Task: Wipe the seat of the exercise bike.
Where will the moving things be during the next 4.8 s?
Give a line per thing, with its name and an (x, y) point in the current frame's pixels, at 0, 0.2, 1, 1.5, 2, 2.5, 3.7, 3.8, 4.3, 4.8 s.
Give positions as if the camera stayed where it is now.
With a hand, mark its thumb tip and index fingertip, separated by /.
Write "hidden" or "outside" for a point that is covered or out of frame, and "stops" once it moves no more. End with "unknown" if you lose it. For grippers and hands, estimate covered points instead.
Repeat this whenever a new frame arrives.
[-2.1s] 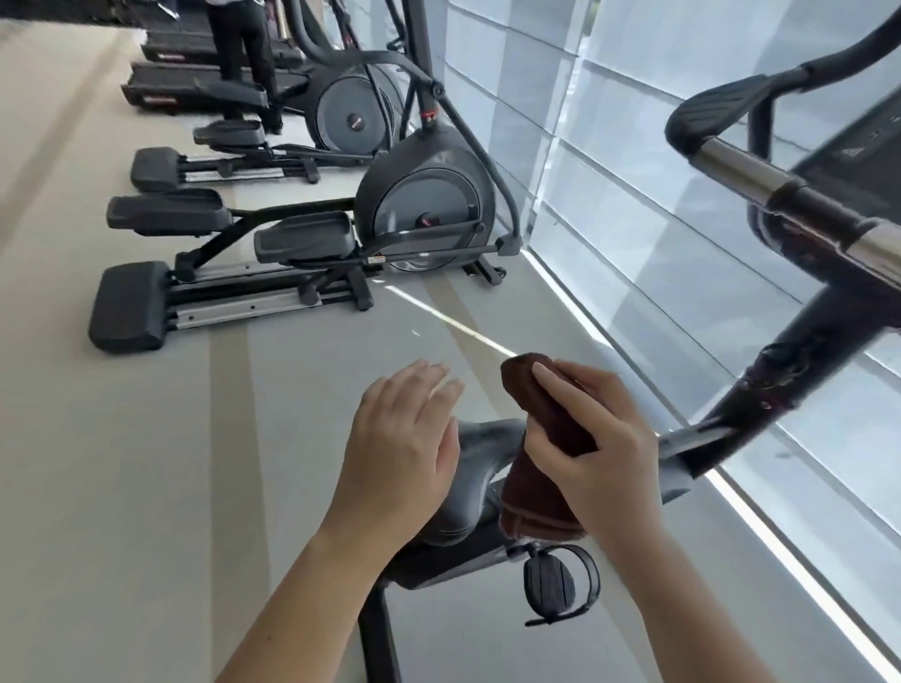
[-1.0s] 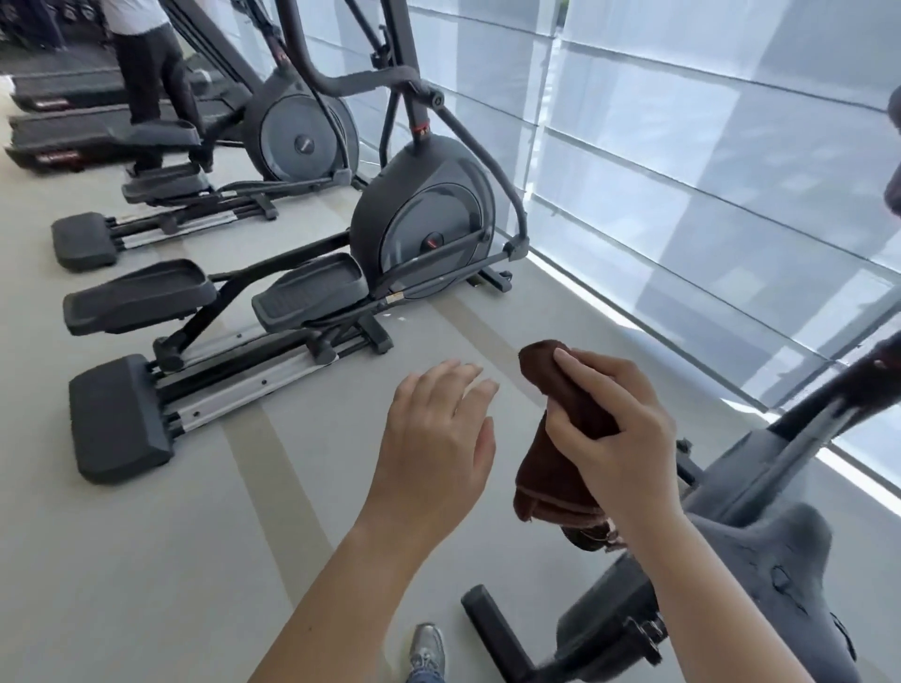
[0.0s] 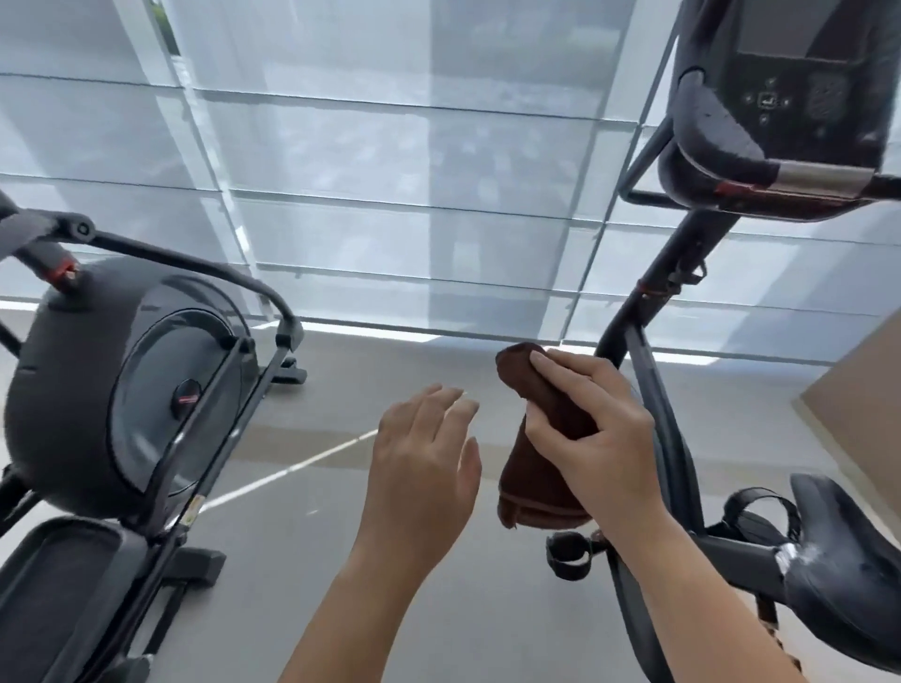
brown cleaning cloth: (546, 437) (577, 400) (676, 224) (750, 131) (723, 121) (734, 133) (698, 100) (695, 103) (693, 100) (698, 112)
left hand: (463, 446)/(468, 407) (494, 397)/(502, 363) (623, 218)/(636, 196) (672, 149)/(684, 123) (676, 119)/(689, 104) (679, 120)/(688, 104) (682, 106)/(701, 91) stops
right hand: (528, 403)/(533, 352) (562, 370)/(573, 323) (681, 202)/(701, 174) (754, 108)/(773, 78) (708, 116)/(726, 81) (726, 137)/(732, 101) (691, 95)/(702, 71) (689, 99)/(697, 77) (678, 100)/(684, 81) (693, 109)/(702, 83)

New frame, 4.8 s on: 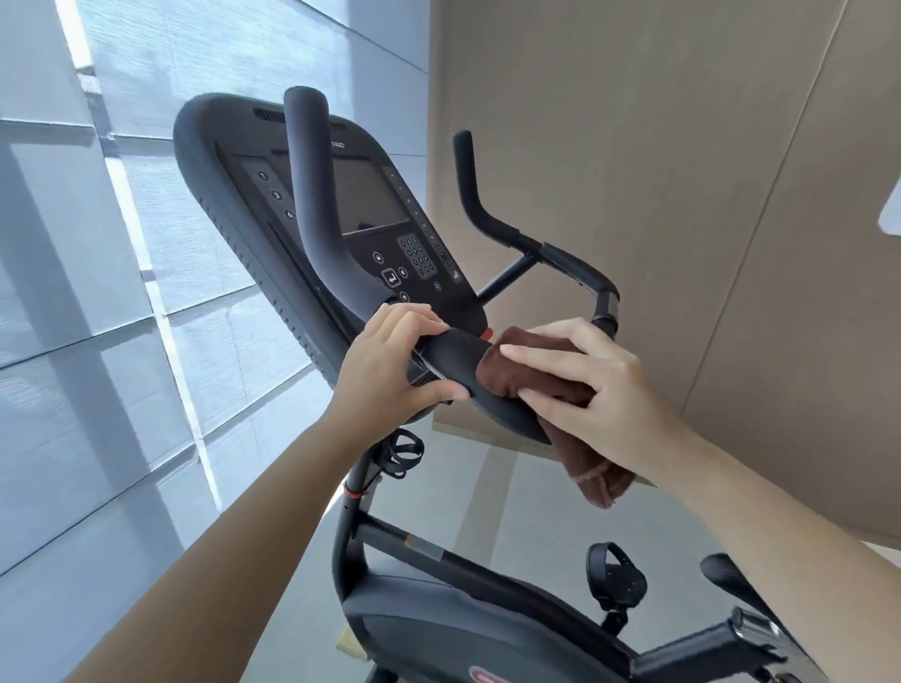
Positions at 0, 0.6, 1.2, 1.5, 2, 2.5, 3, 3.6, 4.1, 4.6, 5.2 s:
brown cleaning cloth: (556, 394) (474, 377) (567, 411) (628, 422) (573, 391) (587, 399) (590, 408) (607, 408) (597, 412) (562, 423) (466, 376)
left hand: (475, 386)/(438, 333) (443, 398)/(442, 330) (483, 396)/(443, 335) (498, 396)/(443, 334) (497, 405)/(446, 331) (487, 396)/(441, 330) (506, 394)/(440, 328) (503, 393)/(439, 328) (496, 391)/(442, 329) (487, 388)/(442, 337) (440, 351)/(438, 339)
right hand: (526, 386)/(504, 343) (457, 386)/(438, 357) (539, 414)/(523, 371) (601, 417)/(584, 375) (546, 379)/(526, 337) (563, 370)/(556, 328) (581, 387)/(589, 358) (598, 376)/(602, 351) (593, 370)/(601, 351) (576, 383)/(602, 375) (446, 337)/(470, 329)

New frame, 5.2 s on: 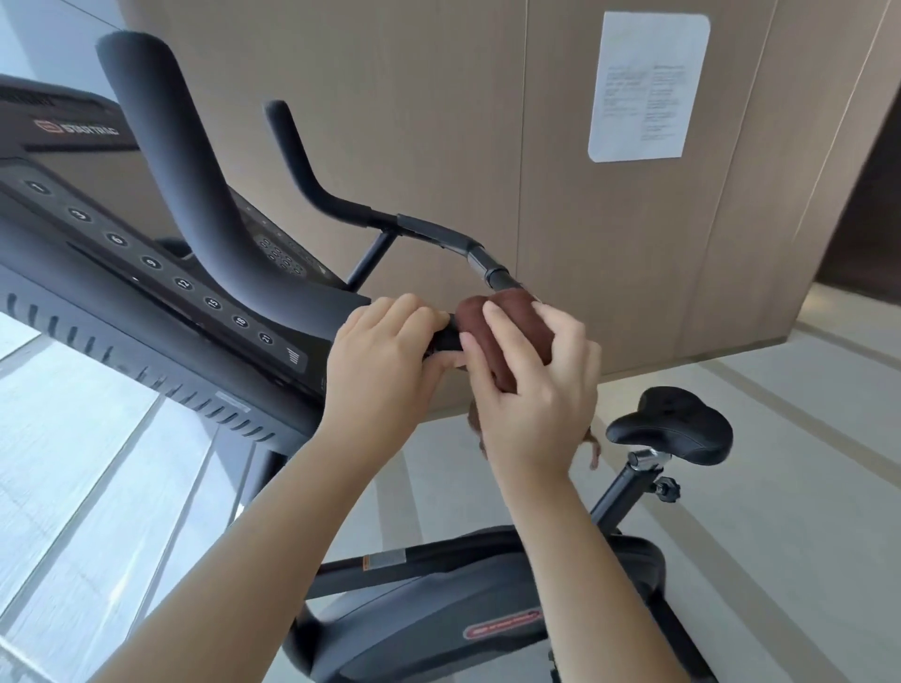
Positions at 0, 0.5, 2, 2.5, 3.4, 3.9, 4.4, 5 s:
brown cleaning cloth: (507, 352) (503, 295) (254, 146) (301, 199) (206, 201) (159, 161) (128, 150) (205, 263)
left hand: (461, 339)/(434, 330) (389, 327)/(364, 298) (303, 304)/(164, 163) (278, 301)/(165, 173) (141, 300)/(138, 268) (141, 292)/(138, 268) (135, 285)/(133, 266) (134, 281)/(134, 269)
right hand: (473, 321)/(484, 306) (449, 263)/(439, 233) (212, 108)/(184, 21) (253, 183)/(208, 111) (197, 202)/(147, 143) (134, 155)/(93, 88) (79, 123)/(61, 48) (166, 271)/(161, 219)

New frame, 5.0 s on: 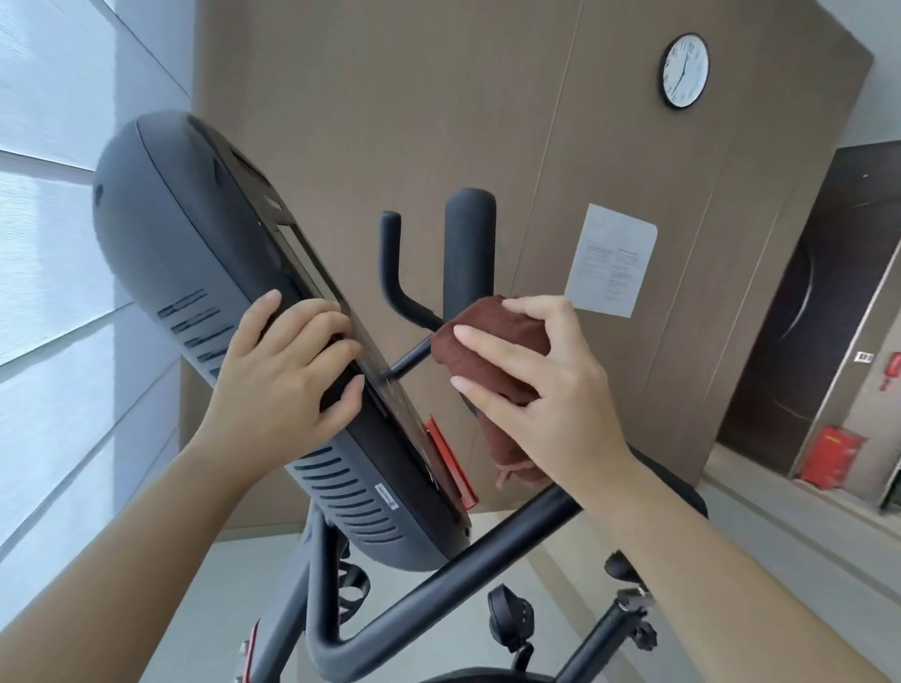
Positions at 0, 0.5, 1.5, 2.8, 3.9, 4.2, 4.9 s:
brown cleaning cloth: (500, 373) (630, 459) (672, 459) (685, 476) (874, 601) (861, 630) (702, 558)
left hand: (356, 361)/(343, 347) (500, 418)/(484, 361) (604, 460)/(565, 431) (638, 477)/(573, 434) (790, 559)/(773, 533) (761, 594)/(742, 568) (658, 565)/(636, 538)
right hand: (458, 372)/(461, 326) (605, 476)/(582, 448) (628, 456)/(602, 415) (662, 469)/(647, 425) (851, 592)/(835, 557) (835, 617)/(820, 584) (691, 554)/(685, 534)

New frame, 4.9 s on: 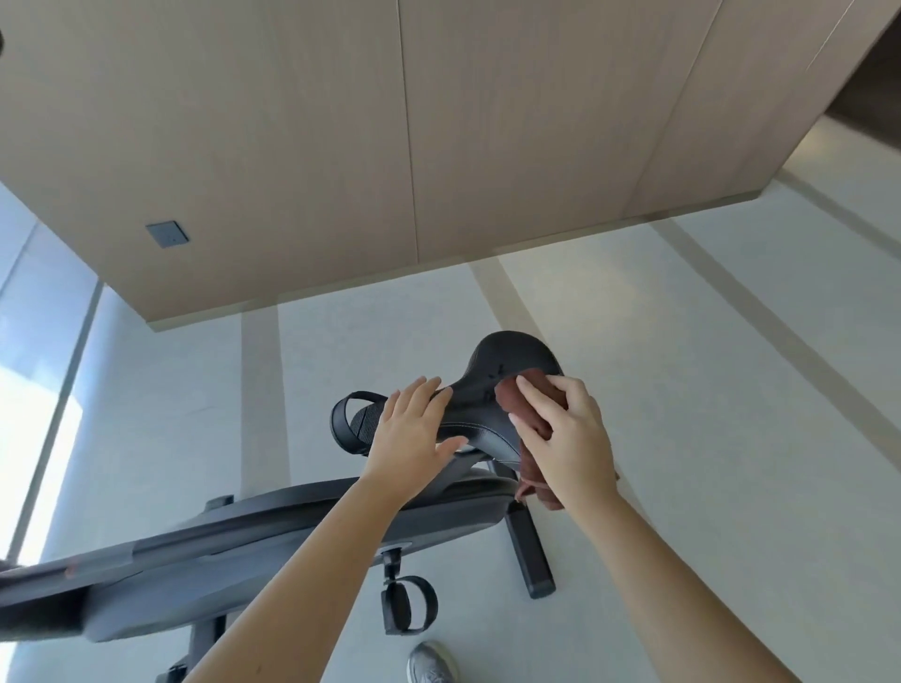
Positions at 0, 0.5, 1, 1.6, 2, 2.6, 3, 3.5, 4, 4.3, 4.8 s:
brown cleaning cloth: (535, 425) (525, 403) (492, 365) (484, 358) (482, 345) (499, 330) (490, 337) (498, 331) (537, 342) (553, 363) (565, 373)
left hand: (463, 428)/(446, 379) (456, 430)/(444, 397) (465, 423)/(444, 395) (466, 413)/(405, 411) (464, 420)/(401, 423) (464, 421)/(399, 425) (457, 419)/(401, 401) (466, 420)/(424, 394) stops
right hand: (518, 417)/(520, 381) (497, 402)/(497, 377) (453, 371)/(439, 360) (453, 380)/(427, 378) (462, 375)/(439, 378) (481, 362)/(466, 364) (466, 367)/(456, 368) (469, 352)/(466, 347) (508, 318)/(493, 308) (536, 345)/(531, 323) (550, 341)/(544, 324)

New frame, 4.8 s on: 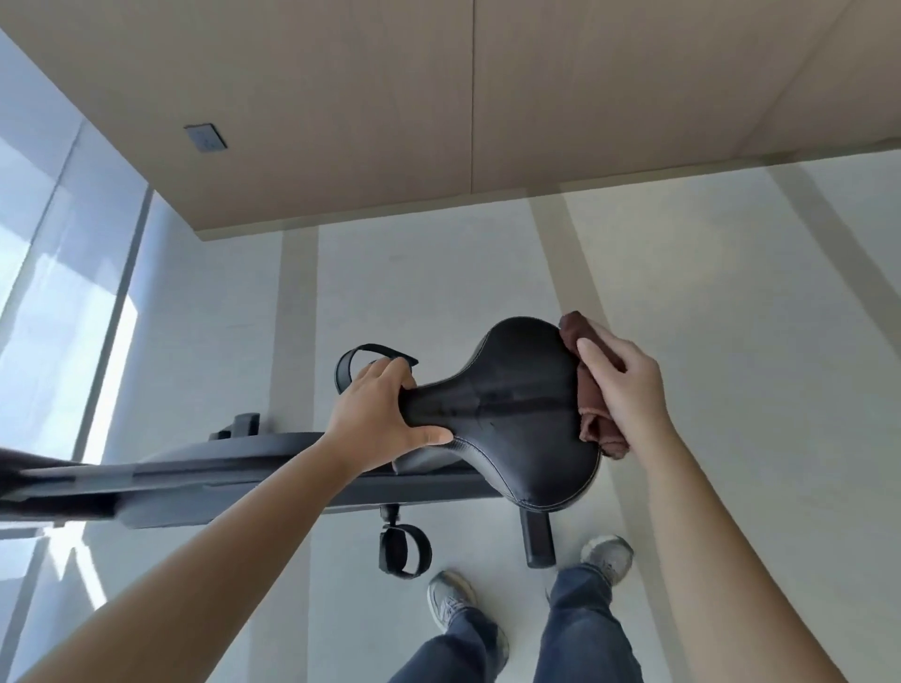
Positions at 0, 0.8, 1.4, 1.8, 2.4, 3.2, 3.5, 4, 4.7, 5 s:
brown cleaning cloth: (593, 387) (583, 477) (553, 411) (553, 393) (520, 372) (485, 364) (565, 348) (449, 380) (497, 399) (538, 369)
left hand: (448, 435)/(410, 392) (445, 425)/(418, 387) (452, 430)/(415, 384) (452, 432)/(416, 385) (457, 433)/(372, 400) (560, 443)/(485, 451) (587, 446)/(499, 466) (586, 452)/(501, 471) (588, 458)/(535, 496) (594, 449)/(546, 491)
right hand: (581, 342)/(577, 317) (610, 435)/(622, 414) (508, 412)/(499, 388) (526, 415)/(503, 393) (503, 408)/(473, 395) (453, 401)/(414, 390) (548, 360)/(519, 349) (428, 423)/(388, 425) (518, 442)/(488, 476) (569, 403)/(558, 433)

